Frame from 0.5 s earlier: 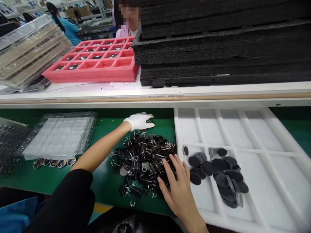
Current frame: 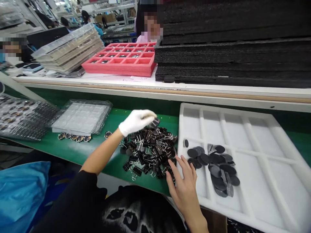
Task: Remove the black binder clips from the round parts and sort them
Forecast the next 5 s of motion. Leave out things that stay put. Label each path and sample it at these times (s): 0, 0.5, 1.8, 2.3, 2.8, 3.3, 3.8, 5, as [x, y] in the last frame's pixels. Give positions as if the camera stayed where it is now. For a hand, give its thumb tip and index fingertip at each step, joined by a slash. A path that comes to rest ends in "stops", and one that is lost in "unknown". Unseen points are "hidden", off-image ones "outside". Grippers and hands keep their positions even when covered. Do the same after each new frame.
round metal-rimmed part: [108, 135] [108, 135] [156, 144] [176, 150] [189, 178] [193, 176] [186, 173] [201, 167]
black round pad: hidden hidden [163, 156] [178, 153] [190, 178] [195, 177] [188, 175] [202, 167]
black binder clip: hidden hidden hidden hidden hidden hidden [176, 163] [170, 140]
left hand: [154, 119]/[156, 119] [126, 135]/[125, 129] [152, 139]/[155, 133] [178, 158]/[181, 143] [175, 140]/[167, 142] [182, 147]/[178, 146] [180, 173]/[167, 163] [167, 140]/[159, 144]
right hand: [170, 173]/[167, 160] [157, 121]/[153, 120] [167, 156]/[165, 149] [176, 155]/[179, 147] [195, 180]/[191, 173] [200, 178]/[194, 172] [191, 178]/[185, 171] [207, 168]/[202, 164]

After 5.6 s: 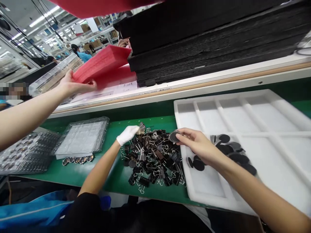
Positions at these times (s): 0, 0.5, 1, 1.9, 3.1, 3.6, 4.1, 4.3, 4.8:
round metal-rimmed part: [175, 137] [149, 120] [143, 120] [134, 126] [175, 139] [183, 147] [187, 142] [186, 141] [194, 109]
black round pad: [175, 137] [149, 120] [143, 121] [135, 127] [175, 139] [182, 146] [185, 141] [185, 140] [192, 108]
black binder clip: [141, 128] [128, 131] [128, 131] [132, 130] [177, 138] [186, 145] [192, 136] [191, 138] [198, 108]
black binder clip: hidden hidden hidden hidden [167, 139] [174, 147] [179, 145] [180, 145] [189, 110]
left hand: [138, 124]/[137, 133] [90, 74]/[97, 79] [123, 115]/[123, 122] [121, 122]/[124, 124] [157, 135]/[160, 140] [171, 152]/[159, 153] [173, 153]/[172, 160] [174, 152]/[170, 159] [186, 109]/[185, 113]
right hand: [174, 135]/[173, 134] [145, 116]/[146, 118] [139, 123]/[139, 122] [134, 133]/[130, 128] [172, 146]/[169, 137] [181, 153]/[180, 144] [186, 141]/[186, 138] [185, 143]/[186, 138] [193, 143]/[195, 134]

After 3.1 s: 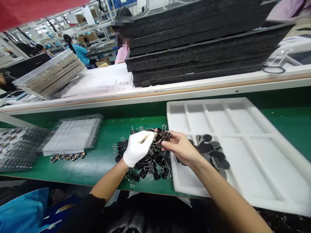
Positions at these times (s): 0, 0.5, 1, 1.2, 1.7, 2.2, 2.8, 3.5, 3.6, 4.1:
round metal-rimmed part: [165, 137] [171, 144] [175, 139] [175, 139] [183, 111] [178, 103] [177, 107] stops
round metal-rimmed part: [81, 155] [81, 155] [81, 155] [81, 155] [81, 155] [81, 155] [81, 155] [81, 155] [86, 155] [107, 152]
black round pad: [165, 137] [170, 144] [174, 138] [174, 138] [182, 110] [180, 108] [177, 106] stops
black round pad: hidden hidden hidden hidden hidden hidden hidden [184, 148] [186, 148] [172, 144]
black binder clip: [166, 136] [174, 142] [180, 134] [179, 136] [187, 110] [181, 103] [181, 106] stops
black binder clip: [158, 137] [163, 144] [168, 142] [169, 142] [179, 111] [175, 103] [174, 107] stops
left hand: [149, 133]/[152, 138] [161, 149]/[150, 150] [163, 149]/[162, 155] [164, 149]/[160, 155] [177, 110]/[176, 114] [177, 106]/[174, 102] [173, 108]/[171, 104] [98, 144]/[97, 143] [88, 155]/[85, 156] [105, 155]/[105, 156]
right hand: [162, 142]/[160, 134] [170, 149]/[169, 141] [175, 139]/[175, 136] [173, 140]/[175, 136] [181, 141]/[183, 133] [174, 146]/[172, 139] [175, 144]/[170, 137] [182, 148]/[181, 138] [183, 150]/[182, 138] [168, 146]/[172, 142]

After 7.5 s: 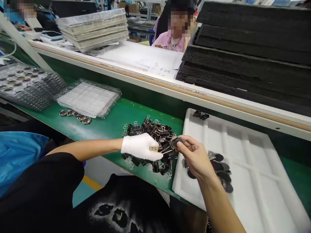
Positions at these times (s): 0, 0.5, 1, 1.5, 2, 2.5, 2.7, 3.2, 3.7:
round metal-rimmed part: [177, 143] [177, 144] [180, 144] [167, 152] [169, 167] [176, 148] [170, 146] [171, 151] [185, 142]
black round pad: [177, 142] [177, 144] [182, 144] [170, 151] [172, 166] [179, 148] [173, 145] [174, 149] [190, 142]
black binder clip: [169, 147] [171, 147] [183, 150] [183, 157] [182, 166] [181, 160] [181, 158] [181, 152] [195, 145]
black binder clip: hidden hidden [147, 116] [158, 140] [163, 162] [147, 113] [156, 136] [167, 150] [188, 141]
left hand: [161, 156]/[149, 154] [161, 152]/[150, 152] [151, 113]/[147, 115] [156, 140]/[150, 141] [158, 162]/[146, 156] [145, 114]/[135, 117] [150, 136]/[139, 137] [159, 150]/[146, 148] [187, 138]/[177, 141]
right hand: [177, 142]/[177, 138] [177, 142]/[177, 139] [182, 139]/[179, 140] [168, 150]/[167, 148] [171, 167]/[167, 165] [178, 146]/[174, 146] [172, 145]/[170, 142] [170, 152]/[169, 148] [195, 149]/[193, 142]

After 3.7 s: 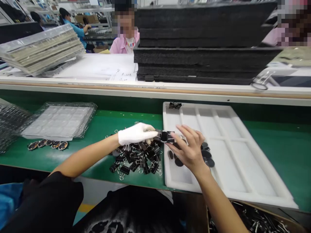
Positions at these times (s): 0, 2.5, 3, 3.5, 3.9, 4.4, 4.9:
round metal-rimmed part: [166, 137] [179, 111] stops
round metal-rimmed part: hidden hidden [79, 149] [94, 139] [100, 132] stops
round metal-rimmed part: [63, 146] [63, 146] [79, 155] [99, 144] [105, 136] [103, 134] [103, 134]
round metal-rimmed part: hidden hidden hidden [101, 152] [106, 143] stops
left hand: [160, 134]/[155, 139] [36, 139]/[35, 136] [69, 149]/[69, 143] [99, 146]/[94, 140] [101, 138]/[100, 132] [132, 141]/[132, 132] [131, 141]/[135, 133]

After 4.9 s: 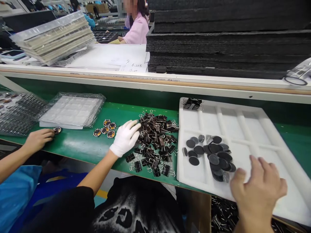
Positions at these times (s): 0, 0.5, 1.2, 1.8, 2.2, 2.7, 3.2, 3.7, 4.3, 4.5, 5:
round metal-rimmed part: [107, 123] [107, 123] [107, 123] [107, 123] [113, 120] [122, 116] [133, 112] [160, 131] [162, 140] [169, 144] [161, 140]
black round pad: hidden hidden hidden hidden hidden hidden [189, 151] [165, 138] [164, 141] [170, 144] [161, 140]
bunch of black binder clips: [155, 144] [155, 136] [152, 139] stops
left hand: [138, 133]/[142, 126] [147, 171]/[150, 150] [123, 128]/[118, 130] [146, 143]/[140, 135] [112, 125]/[110, 120] [114, 119]/[112, 120] [133, 110]/[133, 109] [158, 126]/[162, 125] [158, 140]/[166, 129] [141, 116]/[140, 117] [139, 118]/[134, 119]
right hand: [222, 169]/[240, 155] [153, 167]/[161, 147] [148, 112]/[150, 112] [163, 136]/[161, 133] [165, 135]/[163, 133] [196, 139]/[195, 135] [186, 154]/[185, 148] [172, 140]/[170, 134] [164, 144]/[164, 139] [169, 144]/[170, 142] [162, 139]/[161, 137]

